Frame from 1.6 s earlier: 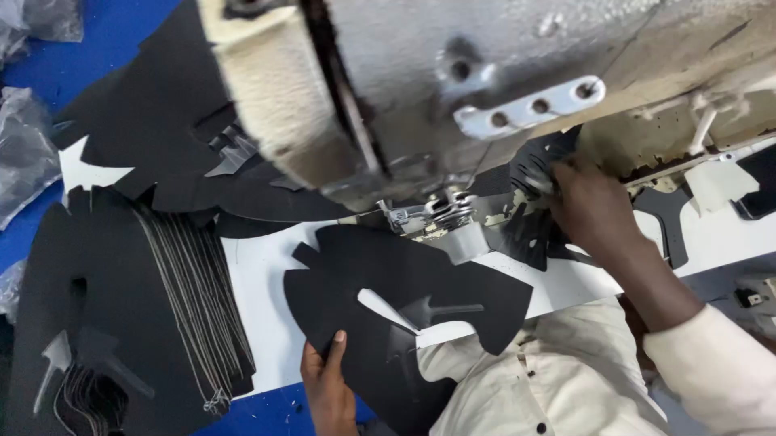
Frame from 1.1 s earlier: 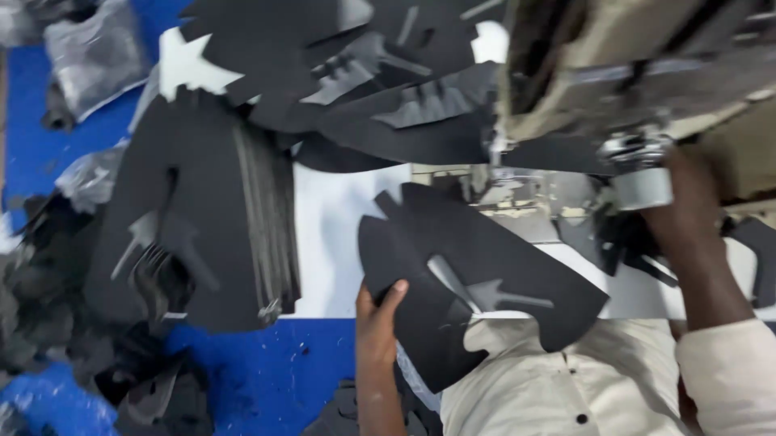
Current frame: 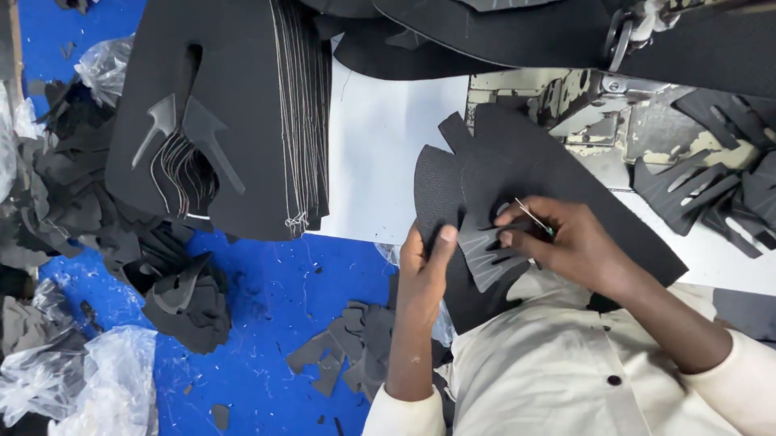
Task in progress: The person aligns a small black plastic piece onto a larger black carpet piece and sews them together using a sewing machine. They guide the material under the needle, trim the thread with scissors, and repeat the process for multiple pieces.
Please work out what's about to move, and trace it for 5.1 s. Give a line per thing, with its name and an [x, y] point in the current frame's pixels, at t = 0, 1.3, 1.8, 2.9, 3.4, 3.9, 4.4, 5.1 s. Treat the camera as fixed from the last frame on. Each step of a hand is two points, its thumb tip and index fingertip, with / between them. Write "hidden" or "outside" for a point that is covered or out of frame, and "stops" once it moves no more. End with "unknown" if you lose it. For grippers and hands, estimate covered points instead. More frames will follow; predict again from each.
large black fabric panel: [527, 200] [519, 214] [513, 212] [509, 210] [514, 199] [510, 194] [505, 216] [551, 200]
small black comb-shaped plastic piece: [495, 252] [492, 263] [497, 258] [483, 243] [485, 253] [480, 253] [459, 267] [482, 206]
thread snip scissors: [533, 218] [529, 221] [545, 210] [507, 190] [523, 218] [516, 223] [617, 245] [730, 130]
left hand: [448, 228]/[448, 212] [467, 246]/[457, 229] [464, 246]/[455, 232] [477, 252]/[446, 219] [455, 236]/[449, 224] [446, 231]/[440, 227] [439, 255]/[414, 252] [539, 157]/[555, 141]
right hand: [507, 241]/[502, 225] [500, 237]/[500, 200] [516, 222]/[506, 194] [484, 214]/[478, 181] [493, 230]/[490, 197] [484, 230]/[485, 200] [542, 240]/[556, 195] [643, 146]/[647, 98]

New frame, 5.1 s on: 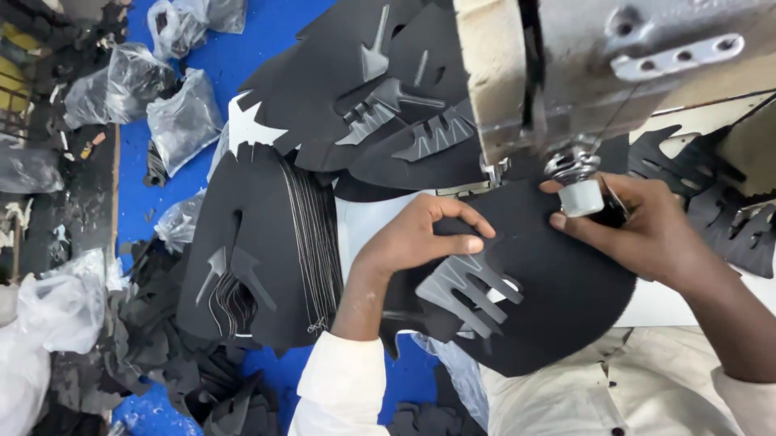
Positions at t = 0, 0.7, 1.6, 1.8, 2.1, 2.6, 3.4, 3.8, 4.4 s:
large black fabric panel: [527, 272] [523, 258] [512, 254] [520, 255] [524, 244] [527, 225] [539, 218] stops
small black comb-shaped plastic piece: [467, 288] [484, 252] [492, 249] [509, 242] [513, 233] [518, 218] [532, 219] stops
thread snip scissors: [614, 203] hidden [525, 243] [534, 218] [542, 208] [600, 165] hidden hidden hidden
black fabric panel with sewn trim: [430, 148] [430, 148] [430, 148] [430, 148] [430, 148] [430, 148] [358, 147] [370, 121] [357, 26]
left hand: [477, 249]/[488, 234] [475, 208]/[474, 200] [478, 206]/[467, 198] [484, 199]/[457, 166] [485, 192]/[457, 150] [459, 161]/[456, 142] [464, 99]/[454, 73] [471, 88]/[462, 69] [435, 27]/[425, 10]
right hand: [557, 225]/[550, 191] [590, 146]/[592, 119] [572, 231]/[496, 181] [574, 214]/[508, 164] [559, 203]/[523, 163] [596, 179]/[600, 166] [565, 97]/[539, 86] [541, 116]/[519, 105] [595, 106]/[587, 72]

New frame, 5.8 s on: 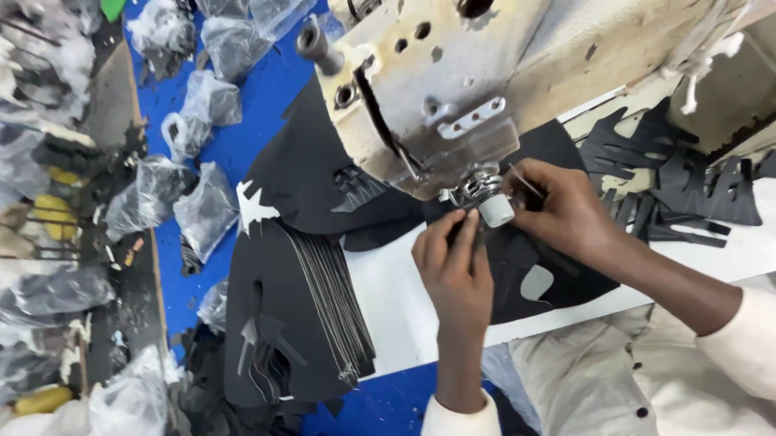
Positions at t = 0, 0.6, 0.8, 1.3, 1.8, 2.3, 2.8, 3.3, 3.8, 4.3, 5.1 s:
large black fabric panel: [515, 236] [519, 247] [518, 244] [517, 244] [525, 245] [530, 245] [534, 244] [529, 244] [519, 243] [512, 235] [486, 243]
small black comb-shaped plastic piece: hidden hidden hidden hidden [513, 238] [505, 242] [504, 242] [504, 242] [501, 232] [495, 235] [450, 234]
thread snip scissors: [527, 185] [521, 195] [516, 191] [518, 196] [544, 186] [532, 177] [530, 193] [503, 207] [508, 205] [513, 203] [499, 250]
left hand: [480, 240]/[474, 213] [484, 244]/[477, 224] [477, 230]/[471, 215] [478, 242]/[471, 213] [488, 257]/[480, 215] [484, 258]/[485, 213] [483, 255]/[480, 208] [483, 258]/[482, 211] [474, 249]/[476, 209] [463, 214]/[433, 200] [449, 199]/[449, 162]
right hand: [511, 214]/[509, 200] [511, 212]/[506, 182] [511, 209]/[502, 181] [511, 215]/[498, 176] [536, 198]/[520, 167] [523, 192]/[504, 169] [534, 213]/[527, 185] [541, 207]/[542, 189] [527, 193]/[515, 173] [521, 205]/[490, 187] [513, 249]/[466, 221]

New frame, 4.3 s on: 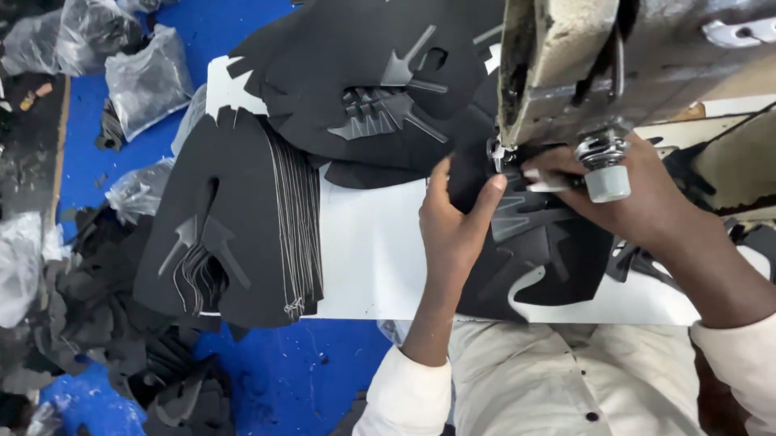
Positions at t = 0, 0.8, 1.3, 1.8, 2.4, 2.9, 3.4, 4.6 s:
large black fabric panel: [527, 218] [494, 219] [484, 212] [487, 212] [521, 221] [523, 218] [518, 217] [513, 209]
small black comb-shaped plastic piece: [521, 212] [471, 197] [463, 184] [470, 185] [514, 198] [515, 195] [511, 194] [510, 190]
thread snip scissors: [552, 184] [525, 228] [513, 228] [519, 223] [559, 205] [556, 203] [550, 205] [556, 189]
left hand: [501, 179]/[464, 155] [480, 159]/[491, 119] [487, 152]/[510, 115] [485, 150]/[503, 115] [498, 166]/[483, 138] [501, 162]/[484, 135] [500, 159]/[487, 138] [488, 162]/[457, 128]
right hand: [557, 189]/[535, 160] [538, 231]/[501, 188] [527, 237]/[498, 181] [537, 234]/[506, 173] [591, 205]/[540, 156] [572, 214]/[532, 150] [581, 218]/[525, 150] [598, 191]/[553, 148]

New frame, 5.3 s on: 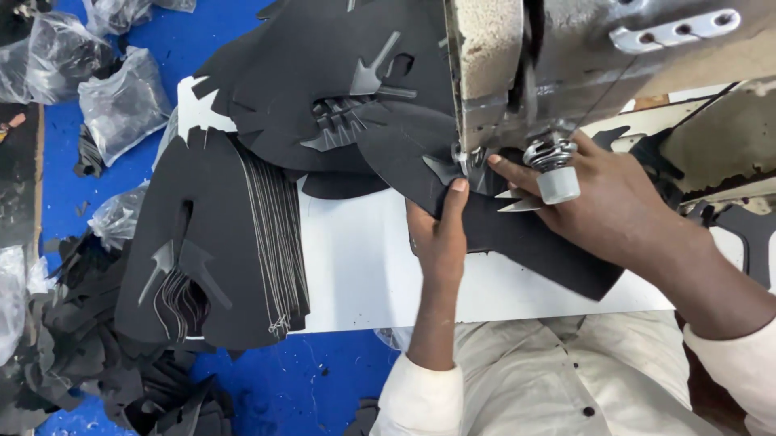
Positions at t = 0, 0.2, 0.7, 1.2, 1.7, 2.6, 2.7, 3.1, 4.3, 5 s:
large black fabric panel: [485, 200] [485, 207] [479, 207] [513, 215] [505, 216] [516, 215] [518, 214] [516, 216] [510, 215] [502, 220]
small black comb-shaped plastic piece: [467, 170] [463, 168] [468, 191] [494, 190] hidden hidden hidden hidden hidden hidden
thread snip scissors: [521, 202] [515, 210] [486, 228] [551, 188] [540, 180] [526, 161] [529, 163] [532, 162] [525, 169] [557, 144]
left hand: [455, 182]/[442, 168] [452, 170]/[446, 157] [447, 145]/[455, 112] [477, 204]/[480, 182] [484, 185]/[477, 180] [476, 185]/[470, 178] [475, 186]/[471, 177] [476, 184]/[470, 175] [468, 196]/[466, 182] [469, 207]/[489, 173]
right hand: [533, 203]/[491, 156] [526, 213]/[489, 163] [516, 227]/[489, 168] [552, 193]/[545, 153] [529, 191]/[527, 171] [510, 177]/[526, 159] [513, 174]/[528, 148] [515, 177]/[522, 146] [512, 186]/[518, 152] [532, 150]/[522, 141]

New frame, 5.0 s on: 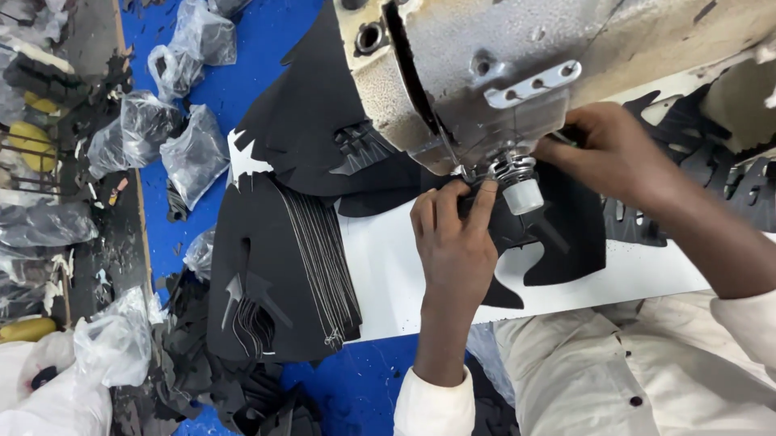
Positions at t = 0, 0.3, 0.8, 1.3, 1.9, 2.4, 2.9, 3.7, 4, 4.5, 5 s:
large black fabric panel: [515, 224] [516, 216] [497, 218] [483, 211] [485, 198] [494, 192] [492, 194] [487, 192] [483, 201] [491, 191] [494, 191]
small black comb-shaped plastic piece: hidden [508, 214] [487, 195] [474, 207] [459, 178] [462, 174] [462, 174] [461, 171] [479, 178] stops
thread snip scissors: [564, 138] [548, 142] [533, 191] [529, 213] [480, 249] [484, 248] [481, 248] [483, 246] hidden hidden hidden
left hand: [477, 216]/[490, 182] [477, 213]/[492, 177] [476, 209]/[463, 186] [456, 173]/[441, 141] [457, 154]/[478, 121] [461, 148]/[479, 119] [464, 148]/[481, 120] [461, 149]/[485, 117] [460, 159]/[440, 127] [458, 163]/[447, 141] [461, 158]/[449, 136]
right hand: [538, 149]/[529, 141] [529, 165]/[520, 135] [550, 192]/[486, 165] [558, 201]/[480, 179] [501, 231]/[461, 192] [492, 228]/[471, 194] [491, 226]/[472, 192] [490, 223]/[475, 189] [586, 173]/[567, 152] [493, 155]/[518, 138] [498, 152]/[511, 141]

